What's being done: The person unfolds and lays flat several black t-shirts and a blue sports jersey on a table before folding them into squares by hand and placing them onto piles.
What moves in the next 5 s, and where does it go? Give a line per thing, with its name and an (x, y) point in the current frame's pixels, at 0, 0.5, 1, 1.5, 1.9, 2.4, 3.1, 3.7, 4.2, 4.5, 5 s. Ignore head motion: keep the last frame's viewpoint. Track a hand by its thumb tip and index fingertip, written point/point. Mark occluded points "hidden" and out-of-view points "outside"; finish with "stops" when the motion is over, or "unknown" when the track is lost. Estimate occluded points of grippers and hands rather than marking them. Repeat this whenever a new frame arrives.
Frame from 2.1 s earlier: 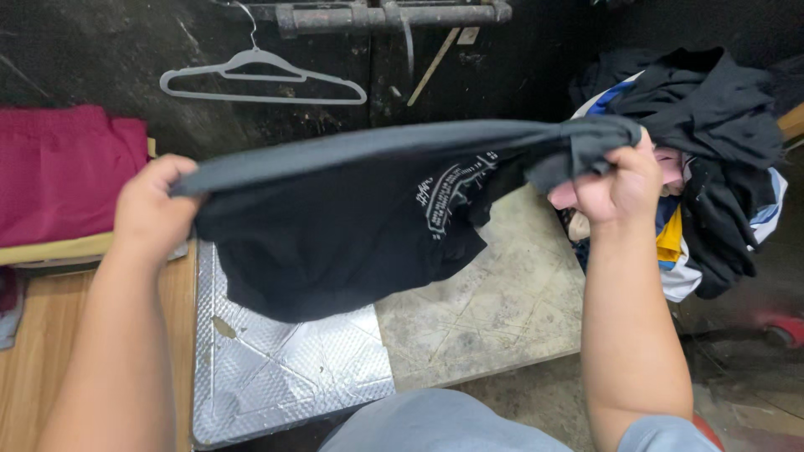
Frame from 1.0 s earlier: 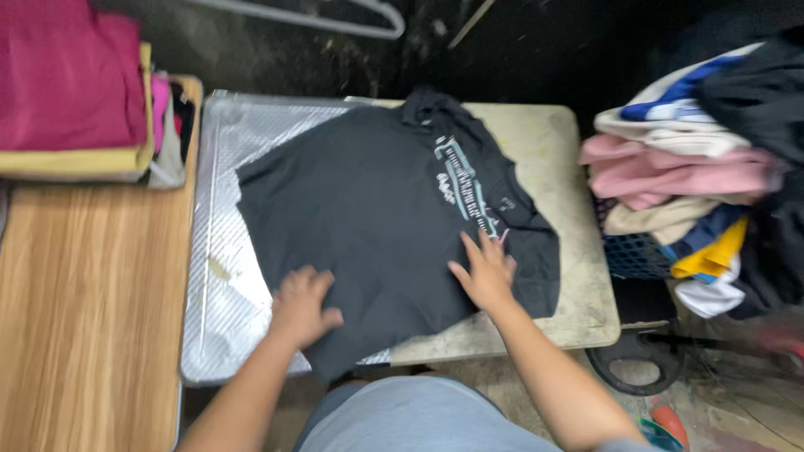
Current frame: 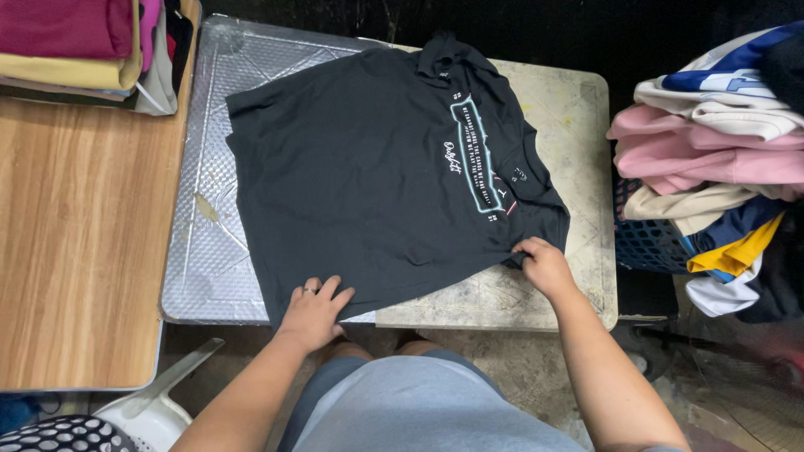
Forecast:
black t-shirt with playing card print: (392, 182) (390, 175) (395, 164) (401, 156) (405, 166) (403, 177) (399, 164) (402, 147) (397, 150) (397, 148) (377, 213)
left hand: (340, 331)/(351, 289) (315, 288)/(323, 281) (298, 251)/(306, 246) (282, 229)/(291, 219) (260, 252)/(269, 246) (251, 274)/(257, 263) (199, 204)/(212, 197) (200, 175)/(210, 167) (186, 159)/(200, 151) (228, 209)/(246, 206) (247, 281)/(240, 252)
right hand: (530, 260)/(514, 250) (528, 263)/(525, 239) (543, 260)/(539, 252) (541, 247)/(540, 218) (572, 264)/(567, 259) (543, 283)/(533, 267) (569, 253)/(561, 251) (585, 252)/(588, 243) (596, 242)/(599, 235) (555, 281)/(551, 275) (478, 282)/(508, 267)

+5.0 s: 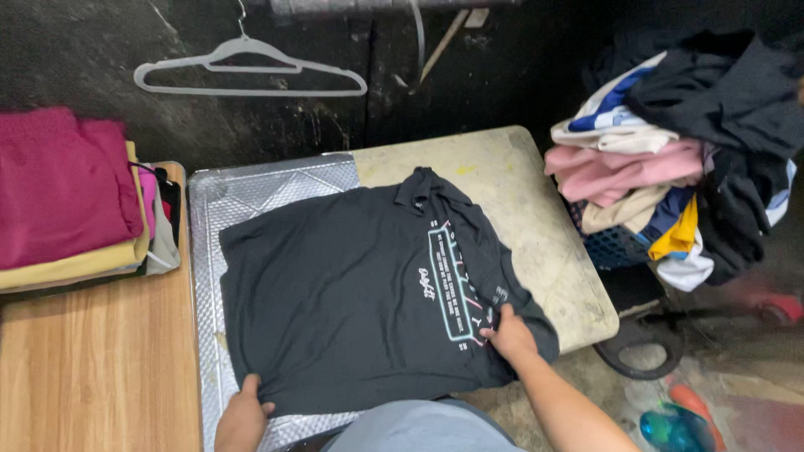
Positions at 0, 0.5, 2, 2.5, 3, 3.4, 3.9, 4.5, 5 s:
black t-shirt with playing card print: (374, 299) (344, 106) (378, 211) (376, 81) (367, 210) (372, 195) (370, 258) (355, 227) (357, 225)
left hand: (270, 405)/(257, 377) (162, 86)/(137, 74) (230, 291)/(235, 278) (55, 84)/(70, 62) (214, 295)/(228, 284) (207, 300)/(224, 281) (209, 407)/(213, 400) (201, 275)/(188, 271) (197, 300)/(165, 297)
right hand: (484, 332)/(505, 310) (530, 63)/(533, 63) (576, 226)/(564, 220) (661, 53)/(672, 35) (554, 219)/(538, 214) (546, 271)/(527, 264) (544, 369)/(521, 367) (486, 182)/(483, 142) (531, 227)/(539, 215)

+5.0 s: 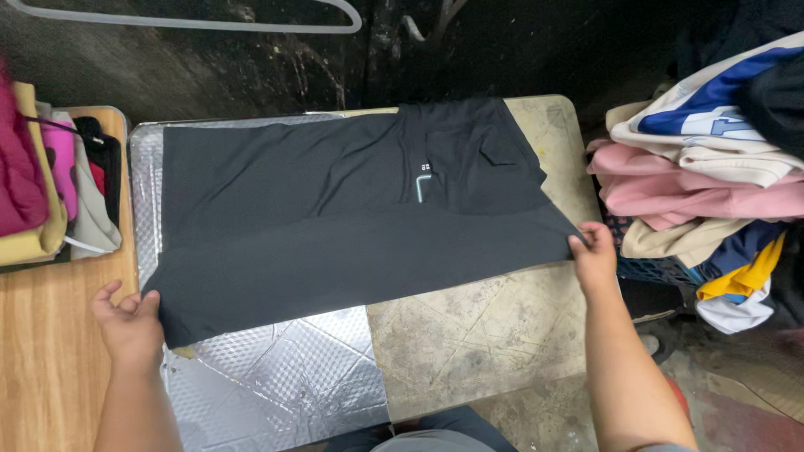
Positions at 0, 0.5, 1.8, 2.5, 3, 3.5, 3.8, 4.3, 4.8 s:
black t-shirt with playing card print: (358, 216) (361, 218) (372, 294) (384, 284) (381, 287) (400, 291) (389, 285) (375, 282) (376, 266)
left hand: (161, 292)/(123, 285) (180, 317)/(192, 303) (198, 370)/(169, 343) (447, 262)/(428, 242) (470, 244)/(447, 232) (484, 259)/(478, 250) (488, 341)/(494, 340) (254, 357)/(223, 351) (198, 219)/(184, 189)
right hand: (568, 236)/(580, 223) (560, 246)/(552, 238) (511, 311)/(530, 288) (538, 224)/(544, 208) (509, 218)/(513, 193) (568, 241)/(566, 225) (573, 339)/(560, 333) (525, 328)/(534, 322) (481, 124)/(494, 118)

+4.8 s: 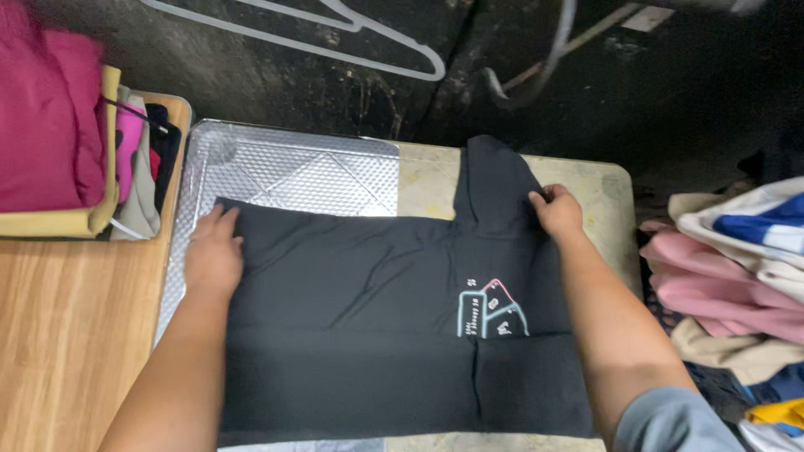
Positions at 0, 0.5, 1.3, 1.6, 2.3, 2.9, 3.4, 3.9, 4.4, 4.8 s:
black t-shirt with playing card print: (400, 320) (390, 317) (388, 374) (379, 379) (390, 396) (386, 390) (389, 393) (381, 394) (381, 387) (383, 382)
left hand: (239, 241)/(232, 210) (254, 229)/(259, 213) (204, 387)/(223, 379) (417, 408)/(422, 400) (483, 426)/(485, 371) (503, 422)/(492, 364) (367, 379)/(344, 346) (164, 345)/(148, 325) (175, 326)/(165, 322) (220, 387)/(172, 384)
right hand: (532, 196)/(546, 192) (541, 190)/(557, 187) (578, 395)/(573, 364) (577, 422)/(587, 387) (578, 412)/(577, 360) (592, 326)/(601, 325) (518, 388)/(539, 355) (497, 390)/(517, 359) (483, 397)/(506, 366) (464, 404)/(495, 376)

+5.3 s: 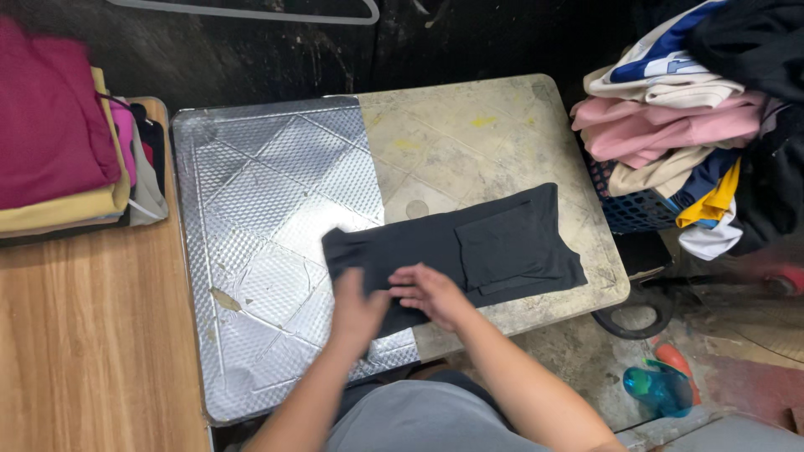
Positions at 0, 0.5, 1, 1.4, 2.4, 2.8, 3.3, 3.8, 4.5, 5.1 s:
black t-shirt with playing card print: (452, 257) (456, 262) (459, 265) (512, 250) (470, 219) (392, 225) (392, 259) (403, 291) outside outside
left hand: (384, 291)/(362, 267) (379, 302)/(352, 282) (373, 293)/(363, 288) (509, 302)/(503, 270) (473, 202)/(460, 183) (453, 255)/(449, 227) (383, 294)/(346, 290) (382, 340)/(353, 311) outside outside
right hand: (415, 268)/(396, 273) (447, 280)/(437, 253) (455, 289)/(449, 262) (479, 259)/(472, 258) (548, 255)/(557, 225) (509, 256)/(510, 222) (437, 264)/(442, 229) (427, 291)/(426, 260) outside outside

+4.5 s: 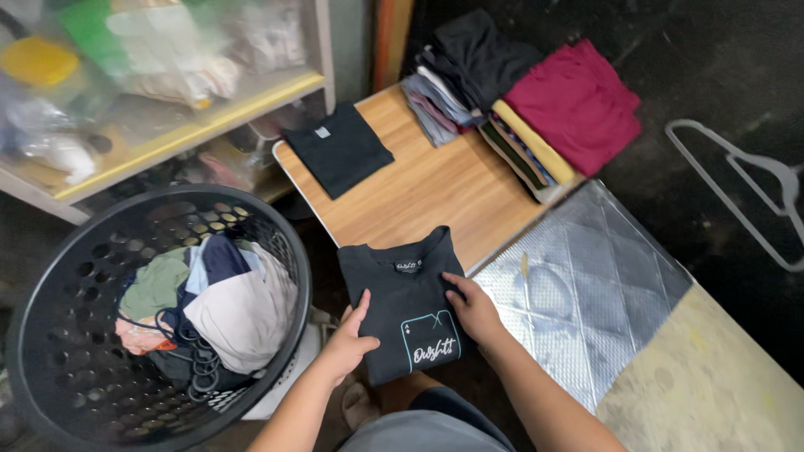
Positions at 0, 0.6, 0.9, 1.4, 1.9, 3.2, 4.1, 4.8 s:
black t-shirt with playing card print: (406, 305) (327, 172) (326, 162) (347, 167) stops
black t-shirt with large gray lettering: hidden hidden hidden hidden hidden outside outside (649, 345)
left hand: (378, 344)/(369, 290) (314, 204)/(284, 167) (319, 186)/(289, 168) (335, 206)/(303, 185) (421, 289)/(406, 254) outside (716, 417)/(732, 399) (601, 321)/(611, 321)
right hand: (448, 293)/(446, 274) (360, 142)/(354, 128) (350, 148)/(351, 130) (377, 168)/(383, 146) (510, 284)/(533, 268) outside outside outside

